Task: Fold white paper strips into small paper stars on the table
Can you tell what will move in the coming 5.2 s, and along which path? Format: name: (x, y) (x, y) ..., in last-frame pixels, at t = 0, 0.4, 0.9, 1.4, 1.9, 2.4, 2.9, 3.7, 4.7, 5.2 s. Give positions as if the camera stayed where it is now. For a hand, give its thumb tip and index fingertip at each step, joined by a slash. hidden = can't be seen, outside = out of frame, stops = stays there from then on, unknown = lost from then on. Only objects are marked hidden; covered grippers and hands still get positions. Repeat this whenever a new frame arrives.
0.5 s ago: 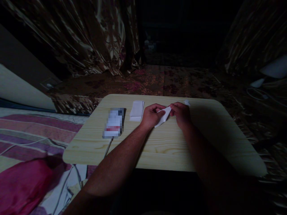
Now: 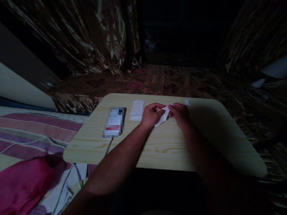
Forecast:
left hand: (165, 111)/(164, 108) (165, 111)/(164, 107) (165, 110)/(163, 107) (164, 109)/(162, 106) (162, 108)/(161, 105) (162, 108)/(159, 104) (160, 106)/(158, 103) (160, 106)/(157, 103) (163, 109)/(160, 106) (164, 108)/(162, 108)
right hand: (169, 106)/(170, 112) (167, 107)/(169, 112) (167, 108)/(168, 113) (166, 109)/(167, 114) (163, 111)/(165, 116) (162, 112)/(164, 117) (162, 113)/(163, 117) (164, 112)/(165, 115) (166, 108)/(169, 110) (164, 111)/(167, 112)

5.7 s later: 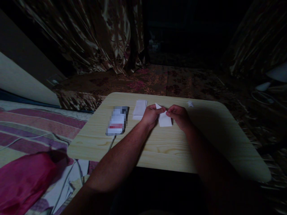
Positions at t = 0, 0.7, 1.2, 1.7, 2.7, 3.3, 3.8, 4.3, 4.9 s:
folded white paper: (164, 117) (164, 117) (164, 117) (165, 117) (166, 119) (166, 119) (166, 120) (167, 121) (168, 122)

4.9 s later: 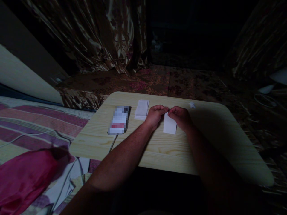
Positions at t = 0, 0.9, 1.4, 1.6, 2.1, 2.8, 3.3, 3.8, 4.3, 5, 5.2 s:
folded white paper: (170, 123) (169, 122) (169, 122) (169, 121) (168, 120) (167, 118) (166, 118) (165, 115) (169, 115) (170, 117) (170, 118)
left hand: (169, 109)/(167, 111) (168, 108)/(165, 110) (169, 109)/(167, 111) (169, 108)/(166, 110) (169, 109)/(164, 112) (168, 107)/(166, 111) (170, 109)/(168, 111) (168, 106)/(166, 109) (168, 110)/(169, 108) stops
right hand: (168, 114)/(169, 115) (168, 114)/(169, 115) (168, 114)/(170, 114) (168, 114)/(170, 114) (168, 113)/(170, 114) (169, 113)/(170, 114) (168, 114)/(170, 115) (168, 112)/(171, 115) (171, 109)/(171, 109) (173, 112)/(172, 111) (173, 112)/(172, 109)

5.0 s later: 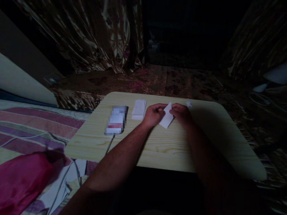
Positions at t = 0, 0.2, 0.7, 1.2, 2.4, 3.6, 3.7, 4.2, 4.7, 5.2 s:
left hand: (165, 113)/(168, 106) (166, 112)/(168, 106) (167, 110)/(167, 109) (167, 109)/(168, 109) (166, 110)/(165, 106) (166, 110)/(163, 109) stops

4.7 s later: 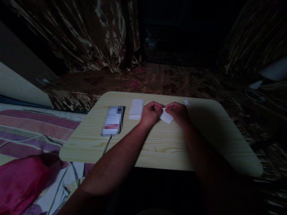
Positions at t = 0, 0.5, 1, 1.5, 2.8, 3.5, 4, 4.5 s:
left hand: (163, 110)/(162, 108) (163, 110)/(162, 108) (163, 110)/(162, 109) (164, 111)/(162, 110) (164, 108)/(161, 108) (165, 110)/(163, 113) (164, 111)/(161, 114) (165, 111)/(162, 115)

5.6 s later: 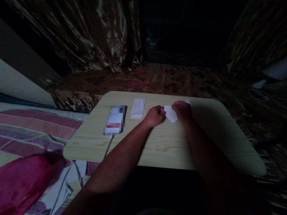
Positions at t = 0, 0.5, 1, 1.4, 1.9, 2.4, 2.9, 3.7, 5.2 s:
folded white paper: (171, 113) (171, 113) (166, 111) (163, 111) (164, 114) (164, 116) (165, 117) stops
left hand: (166, 112)/(164, 114) (166, 112)/(165, 114) (160, 107)/(160, 108) (165, 106)/(162, 108) (166, 111)/(164, 112) (167, 112)/(164, 114) (167, 114)/(165, 115) (168, 115)/(166, 115) (169, 115)/(166, 116)
right hand: (173, 106)/(172, 107) (173, 106)/(173, 107) (171, 107)/(171, 107) (168, 109)/(168, 109) (170, 108)/(169, 108) (171, 110)/(169, 110) (170, 110)/(169, 111) stops

